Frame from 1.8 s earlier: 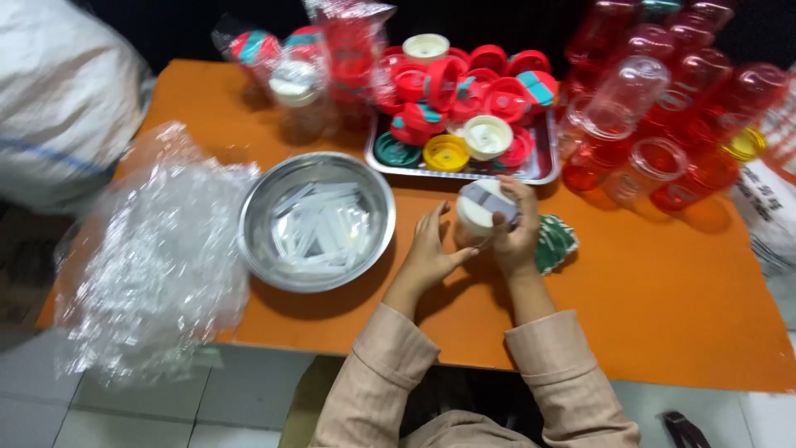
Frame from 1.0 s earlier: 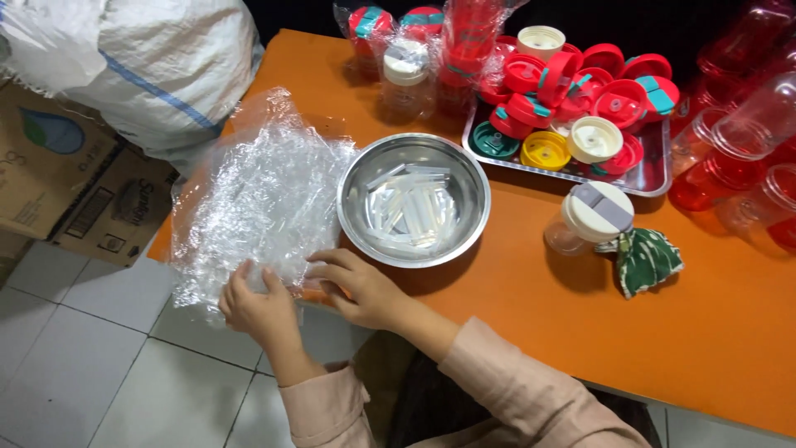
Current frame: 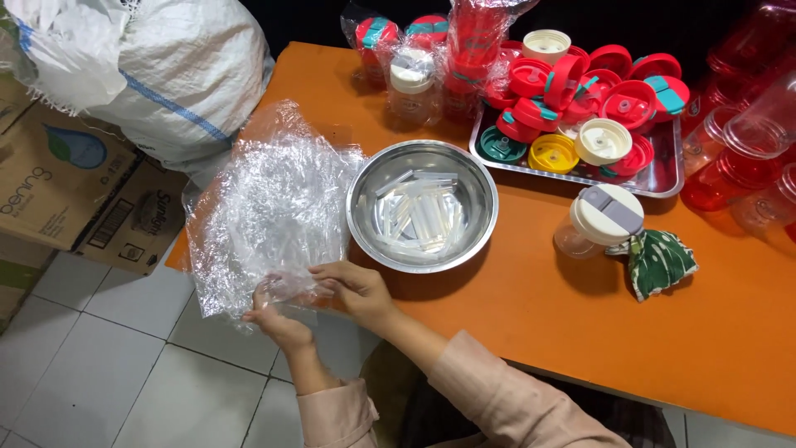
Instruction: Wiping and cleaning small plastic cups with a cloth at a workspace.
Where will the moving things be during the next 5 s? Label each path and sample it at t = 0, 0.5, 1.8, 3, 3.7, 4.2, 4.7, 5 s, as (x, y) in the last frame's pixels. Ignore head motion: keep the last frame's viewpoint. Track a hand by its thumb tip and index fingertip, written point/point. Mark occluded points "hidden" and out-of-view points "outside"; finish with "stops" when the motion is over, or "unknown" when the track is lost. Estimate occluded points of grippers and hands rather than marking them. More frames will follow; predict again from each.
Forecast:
clear plastic bag: (286, 243) (420, 225) (487, 280) (621, 249) (601, 243) (598, 248) (642, 243) (644, 255)
left hand: (251, 312)/(270, 275) (316, 286)/(315, 278) (521, 350)/(505, 341) (529, 245)/(482, 211) (473, 209)/(482, 216) (458, 213)/(473, 222) (507, 235)/(521, 253) (502, 235)/(517, 245)
right hand: (323, 281)/(315, 279) (516, 253)/(501, 246) (667, 314)/(650, 304) (735, 239)/(718, 242) (739, 203)/(731, 199) (730, 243)/(720, 254) outside/(793, 265) outside/(787, 273)

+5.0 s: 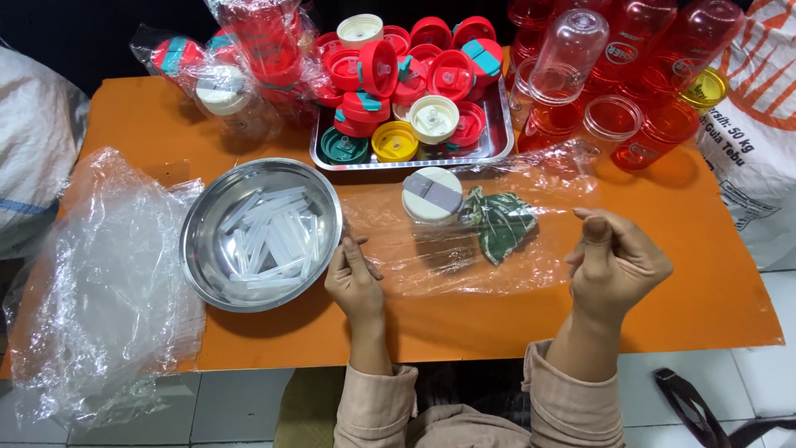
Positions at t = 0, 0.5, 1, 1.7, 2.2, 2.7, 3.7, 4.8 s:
clear tumbler with cream and grey lid: (432, 203) (432, 203) (432, 203) (432, 203) (432, 203) (432, 203) (542, 261) (500, 258)
clear plastic bag: (470, 227) (470, 227) (480, 226) (448, 229) (428, 238) (367, 227) (428, 234) (448, 235)
left hand: (346, 241)/(371, 244) (342, 247)/(364, 248) (360, 245)/(370, 249) (436, 274)/(402, 234) (432, 259)/(426, 247) (331, 246)/(334, 223) (402, 233)/(405, 223) (432, 264)/(396, 242)
right hand: (595, 214)/(583, 211) (594, 220)/(583, 216) (613, 222)/(597, 221) (528, 226)/(521, 235) (441, 256)/(426, 263) (475, 195)/(459, 183) (523, 320)/(611, 245) (501, 295)/(528, 260)

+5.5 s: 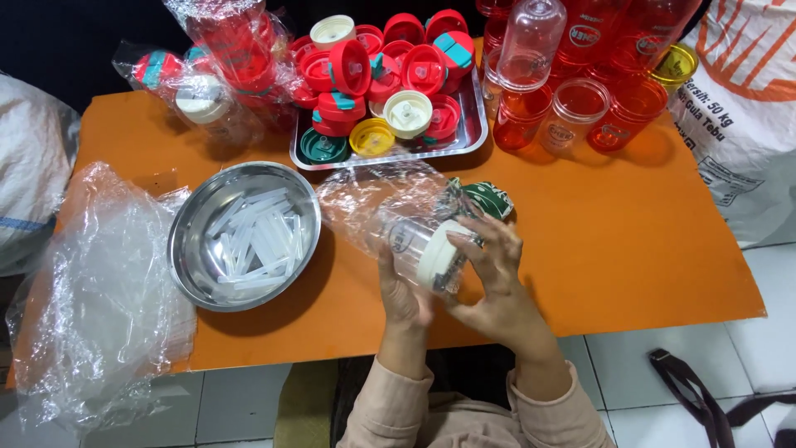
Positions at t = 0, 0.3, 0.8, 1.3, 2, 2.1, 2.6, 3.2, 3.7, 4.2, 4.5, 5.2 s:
clear tumbler with cream and grey lid: (423, 246) (425, 227) (430, 227) (429, 238) (419, 227) (415, 229) (415, 229) (424, 237) stops
clear plastic bag: (398, 218) (417, 222) (447, 237) (446, 243) (427, 219) (423, 211) (423, 211) (427, 219) (428, 222) stops
left hand: (384, 234)/(415, 209) (415, 244)/(430, 211) (383, 259)/(430, 214) (394, 244)/(442, 227) (400, 254)/(444, 282) (387, 252)/(425, 284) (366, 172)/(389, 159) (395, 223)/(387, 208) (388, 193)/(381, 188) (380, 203)/(385, 171) (386, 200)/(414, 180) (355, 230)/(351, 160)
right hand: (440, 292)/(444, 237) (432, 275)/(458, 222) (436, 277)/(467, 220) (417, 270)/(432, 215) (424, 235)/(417, 207) (420, 208)/(420, 194) (477, 278)/(526, 226) (440, 236)/(454, 182) (482, 185)/(456, 182) (495, 183)/(486, 172) (485, 177)/(488, 185) (493, 210)/(481, 171)

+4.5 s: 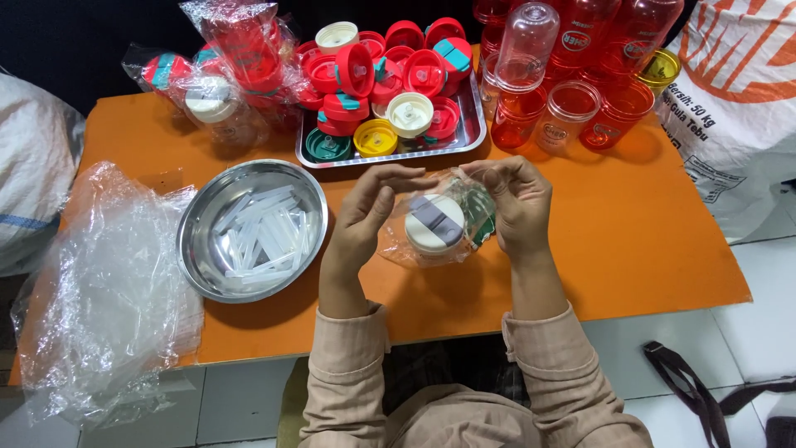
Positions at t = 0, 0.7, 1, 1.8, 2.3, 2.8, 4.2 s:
clear plastic bag: (434, 218) (431, 215) (432, 215) (428, 226) (428, 226) (428, 221) (428, 233)
left hand: (395, 187)/(421, 169) (367, 214)/(361, 150) (395, 205)/(397, 197) (372, 211)/(384, 220) (390, 206)/(390, 217) (396, 199)/(383, 222) (389, 216)/(368, 212)
right hand: (486, 169)/(488, 177) (494, 198)/(481, 164) (466, 207)/(458, 187) (495, 197)/(460, 208) (463, 215)/(468, 206) (479, 184)/(471, 211) (463, 208)/(453, 218)

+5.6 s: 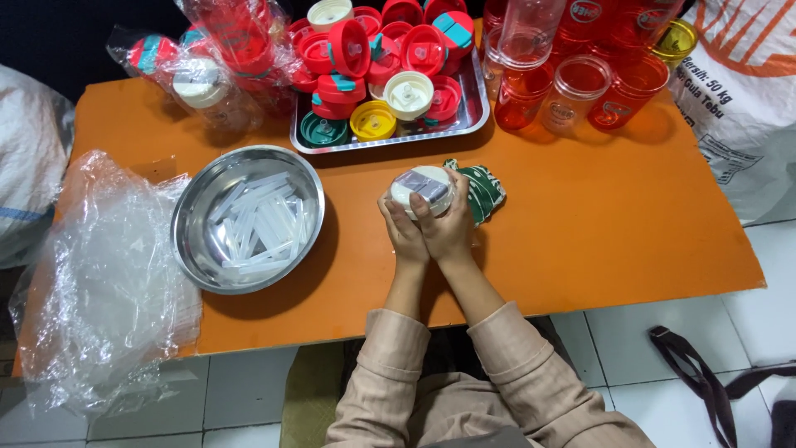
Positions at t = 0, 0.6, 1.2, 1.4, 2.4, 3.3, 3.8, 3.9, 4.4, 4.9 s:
clear tumbler with cream and grey lid: (422, 199) (426, 205) (422, 204) (413, 209) (139, 127) (147, 113) (149, 109) (156, 105) stops
clear plastic bag: (422, 199) (426, 205) (421, 205) (412, 208) (136, 125) (146, 111) (148, 106) stops
left hand: (389, 199)/(403, 187) (388, 213)/(399, 199) (423, 235)/(382, 206) (438, 241)/(377, 201) (234, 159)/(106, 117) (194, 124)/(123, 107) (201, 119)/(120, 112) (203, 122)/(118, 120) (243, 141)/(202, 133) (448, 153)/(422, 122)
right hand: (408, 194)/(442, 169) (415, 207)/(449, 173) (420, 208)/(455, 175) (455, 221)/(446, 193) (215, 188)/(218, 121) (197, 158)/(185, 129) (201, 162)/(190, 148) (209, 155)/(198, 141) (332, 167)/(319, 152) (480, 160)/(470, 153)

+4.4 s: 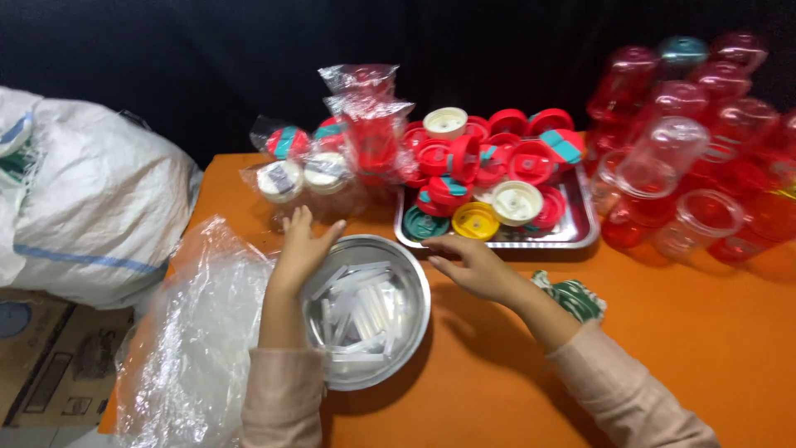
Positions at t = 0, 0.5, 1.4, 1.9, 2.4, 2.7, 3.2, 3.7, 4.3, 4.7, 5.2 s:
clear plastic cup: (660, 157) (660, 157) (645, 140) (645, 214) (500, 276) (482, 263) (495, 268) (498, 280) (496, 277) stops
green and white patterned cloth: (573, 299) (573, 299) (573, 299) (573, 299) (573, 299) (545, 299) (543, 286) (521, 275) (520, 275) (508, 285) (502, 288)
left hand: (347, 224)/(304, 210) (559, 259)/(528, 222) (638, 149)/(604, 130) (632, 256)/(626, 200) (468, 252)/(508, 244) (450, 243)/(482, 235) (467, 245)/(493, 244) (476, 245)/(514, 238) (479, 245)/(513, 240) (473, 244)/(514, 239) (463, 248)/(502, 237)
right hand: (433, 259)/(420, 242) (584, 263)/(573, 255) (664, 162)/(685, 132) (615, 257)/(729, 219) (500, 324)/(518, 296) (514, 314)/(529, 250) (531, 287)/(541, 256) (527, 282)/(509, 242) (519, 282)/(520, 240) (487, 299)/(479, 271) (486, 307)/(488, 269)

